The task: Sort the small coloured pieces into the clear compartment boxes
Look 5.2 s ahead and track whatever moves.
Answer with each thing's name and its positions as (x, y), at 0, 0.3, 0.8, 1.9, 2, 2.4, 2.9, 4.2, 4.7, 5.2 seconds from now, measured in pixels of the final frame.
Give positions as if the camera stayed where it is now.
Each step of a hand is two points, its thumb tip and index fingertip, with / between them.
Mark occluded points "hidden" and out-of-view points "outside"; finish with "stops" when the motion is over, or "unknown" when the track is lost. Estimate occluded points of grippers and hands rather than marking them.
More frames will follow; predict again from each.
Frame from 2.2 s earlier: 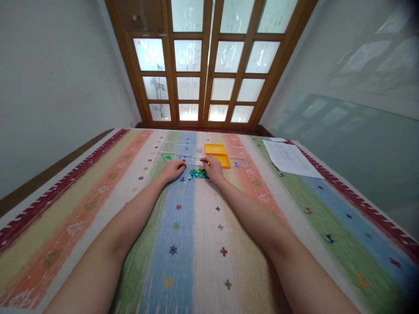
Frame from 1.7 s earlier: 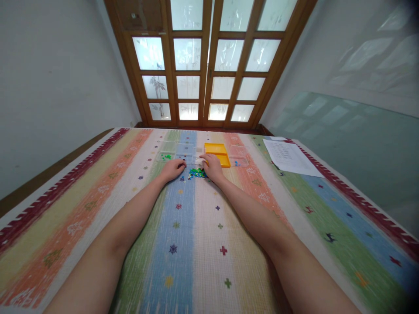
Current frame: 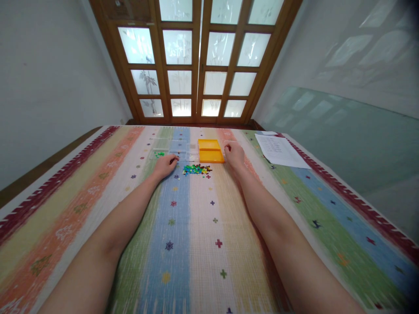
small blue piece: (213, 150) (226, 146) hidden hidden hidden hidden hidden hidden hidden hidden
small white piece: hidden hidden (178, 176) (196, 152) hidden hidden hidden hidden hidden hidden

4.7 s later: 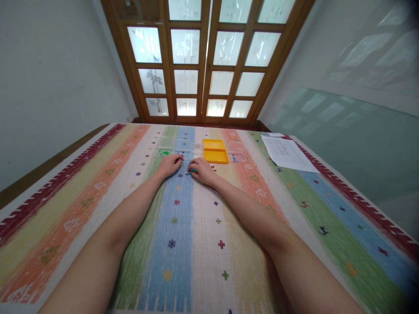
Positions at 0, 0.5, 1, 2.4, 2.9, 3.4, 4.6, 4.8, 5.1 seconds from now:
small blue piece: (189, 171) (191, 165) (230, 145) hidden hidden hidden hidden hidden hidden
left hand: (181, 161)/(184, 161) (181, 161)/(184, 161) (181, 161)/(184, 161) (181, 161)/(184, 161) (181, 161)/(184, 161) (181, 161)/(184, 161) (187, 167)/(190, 166) stops
right hand: (191, 172)/(188, 172) (192, 167)/(189, 167) (231, 146)/(229, 146) (227, 149)/(224, 147) (205, 157)/(201, 156) (203, 161)/(197, 158) (193, 174)/(190, 174) (193, 174)/(190, 173) (197, 170)/(194, 170)

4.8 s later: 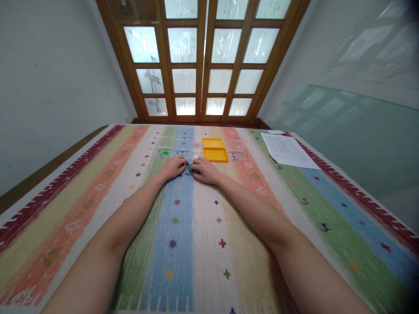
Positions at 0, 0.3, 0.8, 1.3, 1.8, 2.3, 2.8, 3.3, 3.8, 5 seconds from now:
small green piece: hidden (189, 165) (193, 165) (192, 165) (191, 164) (185, 154) (168, 148) hidden hidden hidden
left hand: (186, 166)/(189, 166) (187, 166)/(190, 166) (191, 169)/(194, 167) (190, 168)/(193, 167) (190, 167)/(192, 166) (183, 158)/(187, 154) (167, 150)/(170, 148) (163, 151)/(164, 145) (171, 153)/(173, 149) (175, 156)/(179, 153)
right hand: (193, 174)/(190, 173) (196, 169)/(194, 169) (202, 162)/(200, 163) (202, 163)/(199, 164) (201, 163)/(198, 164) (201, 164)/(198, 165) (201, 164)/(198, 166) (201, 164)/(197, 165) (191, 174)/(188, 173) (204, 157)/(200, 155)

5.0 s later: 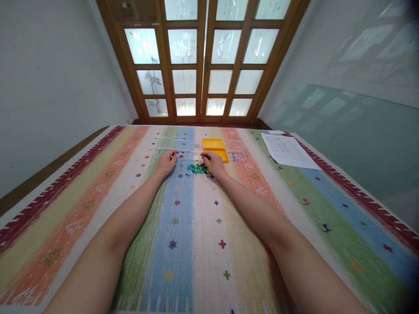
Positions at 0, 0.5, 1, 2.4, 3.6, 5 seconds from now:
left hand: (176, 156)/(179, 153) (177, 156)/(180, 153) (177, 157)/(181, 153) (182, 158)/(183, 158) (158, 151)/(160, 150) (175, 158)/(179, 157)
right hand: (204, 157)/(201, 156) (201, 160)/(197, 157) (193, 174)/(191, 174) (201, 163)/(197, 163) (187, 179)/(186, 179) (192, 150)/(188, 151)

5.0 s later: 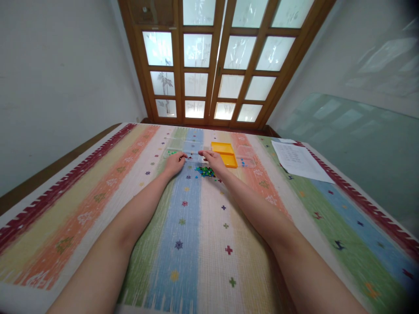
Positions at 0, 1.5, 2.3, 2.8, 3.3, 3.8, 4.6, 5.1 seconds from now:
small blue piece: hidden hidden hidden (196, 175) (199, 173) (216, 159) (237, 153) hidden
left hand: (184, 159)/(188, 158) (195, 171)/(196, 171) (194, 167)/(195, 168) (193, 165)/(194, 166) (193, 165)/(194, 166) (193, 165)/(194, 166) (194, 166)/(195, 167) (196, 170)/(197, 171)
right hand: (203, 152)/(198, 153) (206, 164)/(204, 166) (203, 171)/(201, 172) (197, 179)/(195, 178) (200, 176)/(198, 175) (216, 161)/(216, 162) (240, 155)/(236, 154) (210, 166)/(207, 166)

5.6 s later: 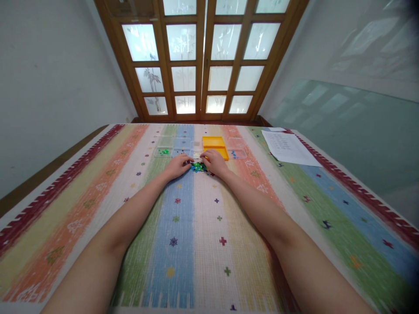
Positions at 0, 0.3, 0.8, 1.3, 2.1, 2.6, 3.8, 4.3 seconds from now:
small green piece: hidden (195, 167) (193, 166) (195, 166) (176, 151) (157, 147) hidden hidden
left hand: (190, 166)/(194, 164) (192, 168)/(196, 169) (192, 168)/(194, 169) (195, 170)/(197, 170) (174, 154)/(177, 152) (159, 148)/(158, 148) (190, 166)/(194, 167) (190, 165)/(195, 166)

